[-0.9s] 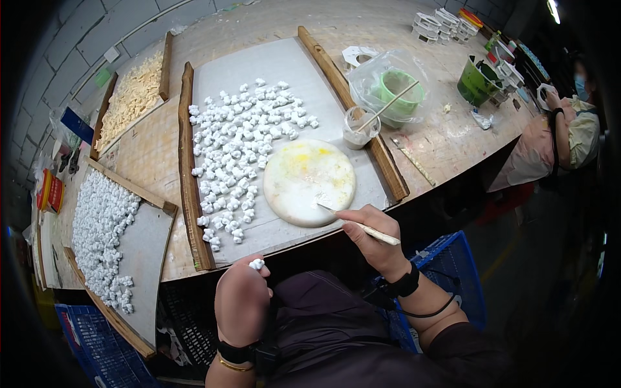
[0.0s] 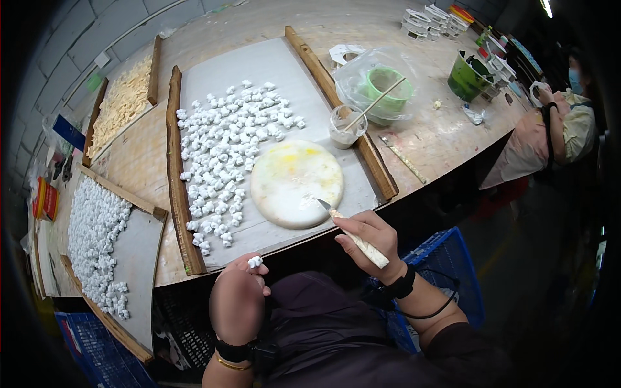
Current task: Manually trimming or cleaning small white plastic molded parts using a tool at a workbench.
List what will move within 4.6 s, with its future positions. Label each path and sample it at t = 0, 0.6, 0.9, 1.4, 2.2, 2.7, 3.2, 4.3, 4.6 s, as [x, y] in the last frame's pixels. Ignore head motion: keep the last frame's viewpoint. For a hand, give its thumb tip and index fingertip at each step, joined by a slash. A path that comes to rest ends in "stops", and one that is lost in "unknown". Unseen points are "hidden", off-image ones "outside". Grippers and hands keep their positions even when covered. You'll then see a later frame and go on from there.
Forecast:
craft knife with cream wrapped handle: [353, 234] [347, 237] [347, 234] [347, 238] [352, 235] [352, 240] [344, 220] [331, 271] [333, 269]
small white molded part: [255, 262] [256, 263] [256, 263] [255, 262] [257, 263] [269, 261] [266, 261] [274, 252] [276, 251]
right hand: [339, 238]/[339, 221] [337, 241]/[333, 224] [335, 239]/[333, 222] [337, 243]/[334, 229] [340, 240]/[337, 224] [347, 245]/[335, 234] [331, 222]/[328, 207] [324, 282]/[314, 267] [327, 274]/[317, 263]

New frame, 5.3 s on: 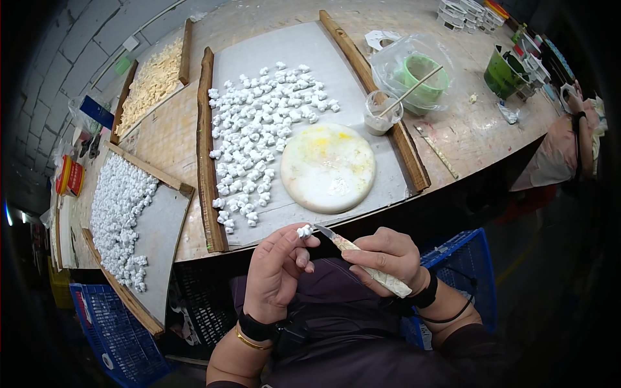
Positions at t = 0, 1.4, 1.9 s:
small white molded part: [305, 231] [310, 232] [261, 221]
left hand: [291, 233]/[305, 225] [298, 234]/[308, 226] [258, 227]/[259, 216]
right hand: [356, 263]/[347, 254] [358, 253]/[349, 247] [362, 252]/[355, 244]

